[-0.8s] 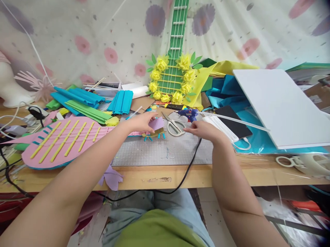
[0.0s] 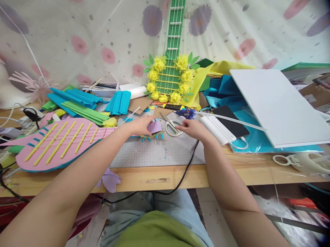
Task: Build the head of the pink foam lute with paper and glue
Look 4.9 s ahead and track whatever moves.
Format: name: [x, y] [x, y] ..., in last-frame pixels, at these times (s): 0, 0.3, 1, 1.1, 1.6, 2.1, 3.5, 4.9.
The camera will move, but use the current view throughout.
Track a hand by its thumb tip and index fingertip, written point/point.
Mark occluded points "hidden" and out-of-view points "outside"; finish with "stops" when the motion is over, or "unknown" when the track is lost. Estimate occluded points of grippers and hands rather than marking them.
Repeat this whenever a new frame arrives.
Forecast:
left hand: [140, 135]/[146, 121] [140, 135]/[147, 120] [140, 136]/[147, 120] [140, 136]/[147, 121] [140, 130]/[144, 119] [140, 136]/[145, 123] [140, 137]/[144, 122] [136, 137]/[139, 125]
right hand: [165, 126]/[175, 130] [163, 128]/[172, 131] [159, 126]/[154, 119] [158, 125]/[153, 119] [158, 123]/[158, 123] [150, 123]/[154, 120] [148, 127]/[151, 121] [150, 121]/[154, 119]

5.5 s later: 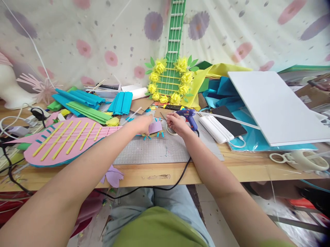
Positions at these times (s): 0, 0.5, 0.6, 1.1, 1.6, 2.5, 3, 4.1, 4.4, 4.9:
left hand: [136, 136]/[141, 121] [138, 137]/[142, 118] [138, 136]/[141, 118] [138, 136]/[142, 122] [138, 135]/[144, 125] [138, 135]/[144, 125] [138, 135]/[144, 126] [138, 135]/[143, 127] [138, 135]/[141, 129] [136, 134]/[139, 129]
right hand: [155, 115]/[157, 115] [159, 113]/[161, 113] [158, 113]/[160, 114] [151, 137]/[156, 134] [153, 135]/[154, 137] [158, 120]/[157, 124] [154, 112]/[151, 115] [147, 139]/[141, 119] [146, 139]/[139, 120] [140, 140]/[135, 119]

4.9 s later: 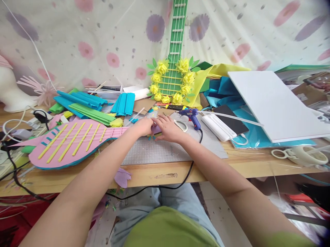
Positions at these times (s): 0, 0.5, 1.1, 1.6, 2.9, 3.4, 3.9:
pink foam lute: [81, 141] [81, 141] [81, 141] [81, 141] [96, 109] [123, 120] [140, 117]
small purple paper rectangle: [157, 128] [157, 128] [158, 128] [158, 128] [161, 56] [142, 49] [117, 48]
left hand: [140, 134]/[142, 129] [140, 133]/[143, 130] [142, 125]/[141, 115] [127, 130]/[123, 124] [135, 80]/[122, 75] [133, 81]/[117, 71] unknown
right hand: [144, 140]/[139, 119] [143, 140]/[140, 118] [159, 120]/[162, 111] [165, 120]/[164, 120] [135, 122]/[134, 119] [126, 124]/[125, 123] [148, 109]/[145, 110]

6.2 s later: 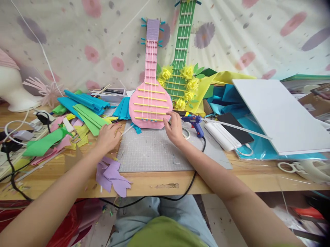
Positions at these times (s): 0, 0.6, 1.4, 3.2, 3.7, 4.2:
pink foam lute: [150, 93] [150, 93] [151, 93] [137, 92] [139, 96] [129, 90]
small purple paper rectangle: [153, 29] [153, 29] [155, 28] [131, 28] [130, 33] [115, 19]
left hand: [108, 131]/[112, 128] [112, 135]/[114, 130] [126, 124]/[122, 114] [119, 120]/[105, 113] [114, 117]/[114, 115] [105, 111]/[107, 111]
right hand: [155, 118]/[155, 113] [161, 121]/[159, 122] [163, 122]/[163, 126] [187, 92]/[184, 91] unknown

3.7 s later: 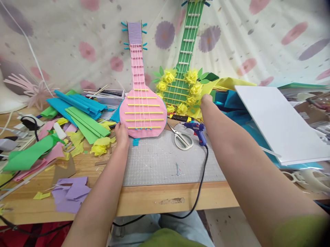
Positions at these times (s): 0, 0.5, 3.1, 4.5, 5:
pink foam lute: [141, 100] [130, 93] [144, 80] [143, 84] [147, 84]
small purple paper rectangle: [135, 33] [118, 15] hidden [130, 12] [136, 8]
left hand: [113, 123]/[113, 120] [103, 115]/[105, 115] [121, 111]/[120, 110] [120, 126]/[123, 120] [113, 125]/[116, 117]

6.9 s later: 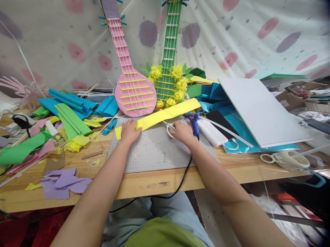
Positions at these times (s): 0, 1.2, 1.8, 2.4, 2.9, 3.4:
long yellow paper strip: [159, 116] [141, 109] [145, 102] [152, 98] [146, 97] [148, 100]
white-handled scissors: [171, 128] [171, 106] [174, 132] [161, 110] [171, 130] [163, 129]
left hand: [130, 127]/[126, 120] [120, 126]/[119, 122] [133, 118]/[131, 115] [137, 124]/[136, 122] [132, 129]/[131, 128] [133, 131]/[133, 130]
right hand: [160, 129]/[163, 127] [159, 105]/[162, 103] [156, 134]/[158, 133] [141, 113]/[146, 110] [157, 136]/[161, 136] [149, 134]/[157, 137]

